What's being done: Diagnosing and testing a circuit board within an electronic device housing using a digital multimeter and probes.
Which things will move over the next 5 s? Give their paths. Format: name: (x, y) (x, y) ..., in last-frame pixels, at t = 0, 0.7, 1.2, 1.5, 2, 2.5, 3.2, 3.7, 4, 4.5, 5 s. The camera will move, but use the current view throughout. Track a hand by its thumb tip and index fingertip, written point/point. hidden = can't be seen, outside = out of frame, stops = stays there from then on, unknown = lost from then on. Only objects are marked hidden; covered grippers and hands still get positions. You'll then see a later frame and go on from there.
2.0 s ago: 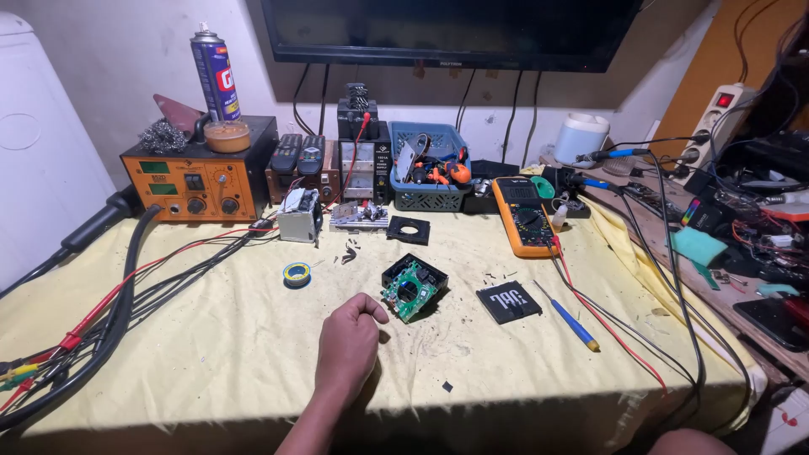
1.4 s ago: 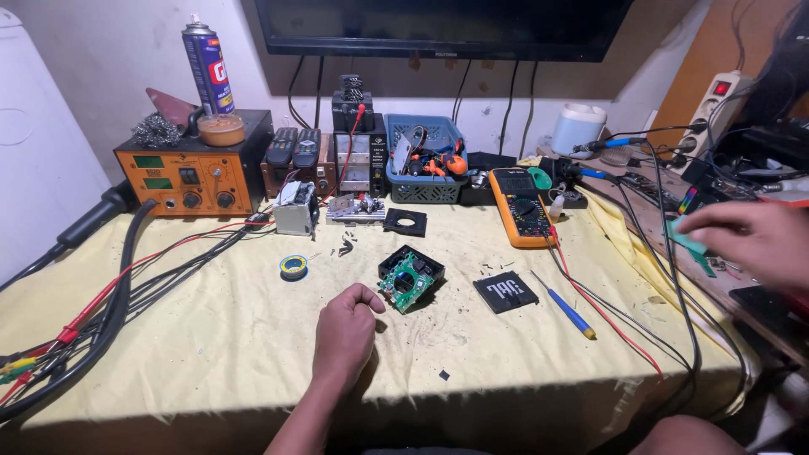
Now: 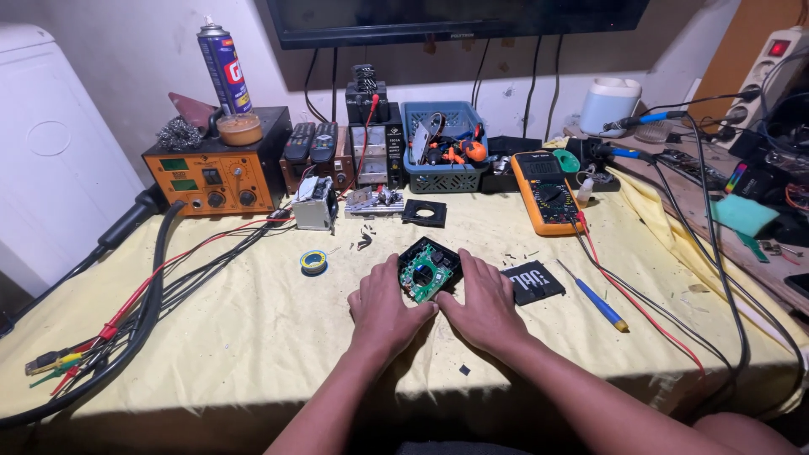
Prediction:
left hand: (431, 308)/(396, 257) (419, 298)/(398, 249) (410, 301)/(399, 248) (409, 297)/(396, 247) (426, 291)/(394, 254) (426, 292)/(394, 257) (426, 290)/(393, 258) stops
right hand: (442, 294)/(461, 252) (446, 294)/(458, 242) (445, 298)/(454, 241) (446, 297)/(455, 240) (440, 296)/(456, 243) (439, 296)/(457, 245) (439, 292)/(460, 245) (477, 292)/(457, 283) (485, 317)/(449, 320) (508, 333)/(480, 342) (510, 336)/(459, 329)

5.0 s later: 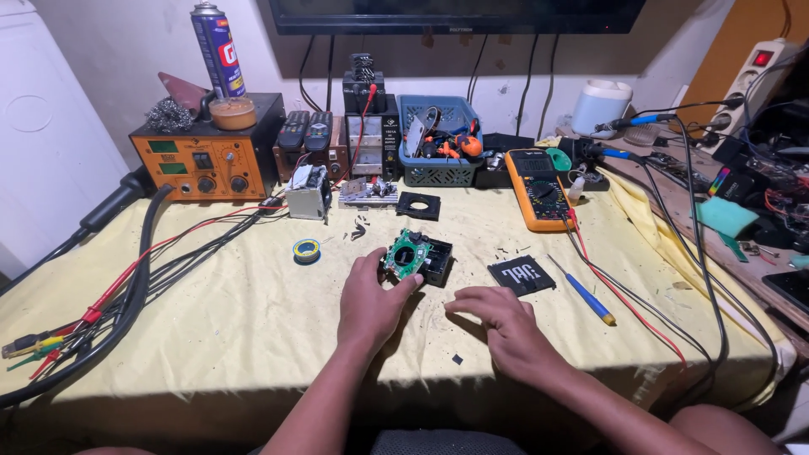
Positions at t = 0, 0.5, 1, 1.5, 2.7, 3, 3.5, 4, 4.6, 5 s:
green circuit board: (404, 255) (406, 256) (404, 256) (404, 258) (404, 257) (404, 259) (416, 240) stops
left hand: (416, 274)/(383, 250) (417, 280)/(383, 250) (414, 281)/(382, 250) (413, 281)/(381, 251) (414, 282)/(382, 251) (414, 283)/(382, 252) (411, 266)/(403, 221) (412, 266)/(404, 223) (411, 268)/(410, 224) (428, 255)/(404, 229)
right hand: (499, 326)/(449, 319) (474, 283)/(460, 259) (445, 290)/(452, 245) stops

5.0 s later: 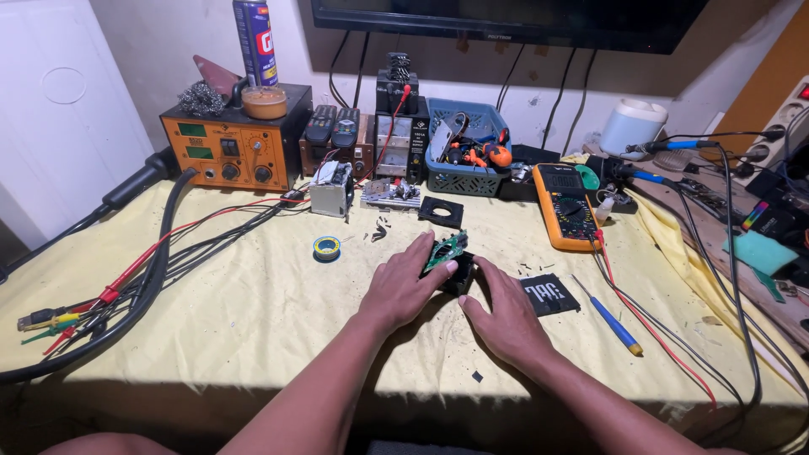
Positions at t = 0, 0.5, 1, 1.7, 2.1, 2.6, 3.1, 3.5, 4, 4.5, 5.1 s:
left hand: (456, 264)/(431, 235) (449, 266)/(430, 236) (447, 267)/(427, 239) (446, 267)/(427, 238) (446, 266)/(426, 237) (444, 267)/(428, 236) (445, 268)/(428, 237) (445, 267)/(428, 237) (444, 267)/(428, 237) (449, 274)/(429, 236) (441, 275)/(436, 236)

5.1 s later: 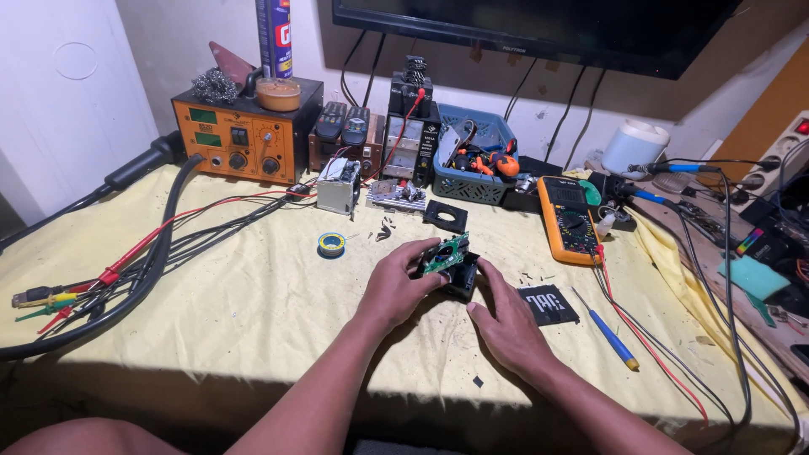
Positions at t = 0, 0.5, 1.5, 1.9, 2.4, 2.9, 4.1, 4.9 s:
green circuit board: (445, 254) (444, 256) (438, 271) stops
left hand: (444, 278)/(441, 239) (441, 278)/(425, 234) (446, 305)/(427, 236) (435, 297)/(405, 242) (428, 294)/(413, 256) (423, 285)/(418, 260) stops

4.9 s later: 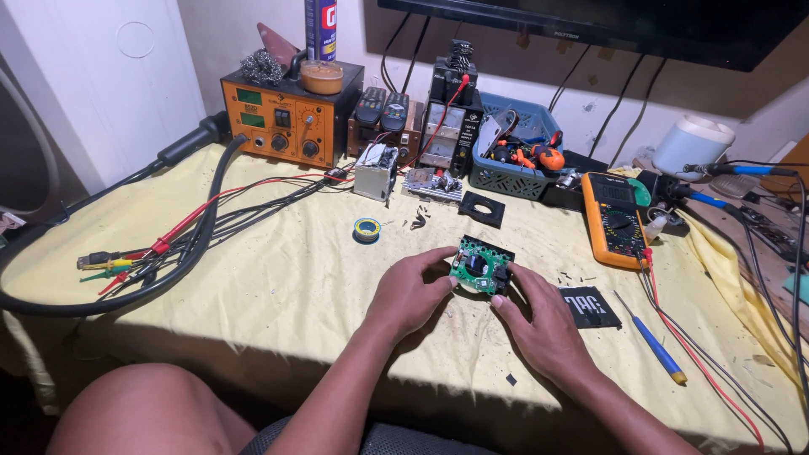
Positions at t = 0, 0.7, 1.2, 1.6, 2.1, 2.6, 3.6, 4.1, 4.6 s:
left hand: (451, 279)/(456, 250) (459, 291)/(455, 249) (469, 287)/(457, 249) (467, 294)/(458, 248) (464, 271)/(460, 249) (462, 265)/(460, 249) (457, 266)/(459, 252) stops
right hand: (497, 297)/(510, 263) (502, 292)/(506, 253) (505, 286)/(504, 257) (506, 284)/(504, 258) (506, 283)/(506, 258) (476, 287)/(507, 251) (475, 292)/(500, 242) stops

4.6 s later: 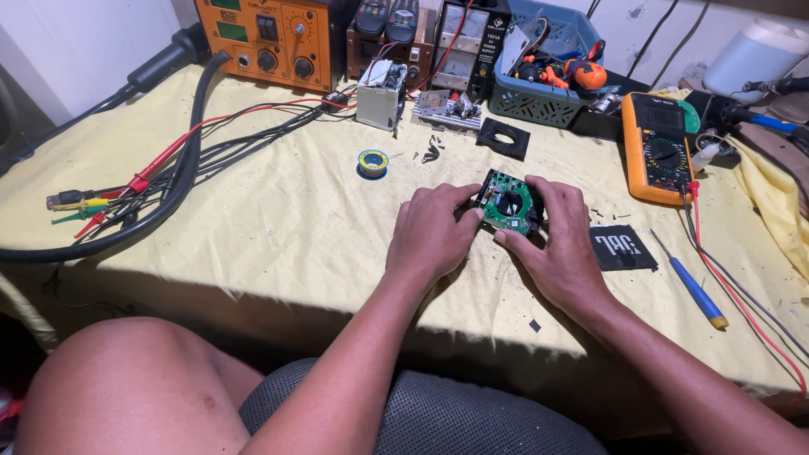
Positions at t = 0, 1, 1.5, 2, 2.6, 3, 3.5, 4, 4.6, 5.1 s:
green circuit board: (508, 203) (507, 202) (508, 203) (506, 204) (505, 200) (513, 195) (515, 194) stops
left hand: (476, 210)/(478, 188) (475, 208)/(478, 188) (476, 209)/(477, 190) (487, 222)/(482, 186) (485, 210)/(482, 186) (489, 209)/(484, 187) (490, 215)/(486, 183) (492, 216)/(483, 184) (502, 226)/(498, 182) (501, 232)/(492, 184)
right hand: (498, 233)/(529, 174) (504, 224)/(529, 174) (504, 224)/(531, 175) (496, 235)/(531, 174) (500, 228)/(529, 176) (510, 215)/(536, 172) (514, 211)/(536, 174) (519, 209)/(538, 172) (534, 214)/(528, 170) (525, 209)/(524, 175)

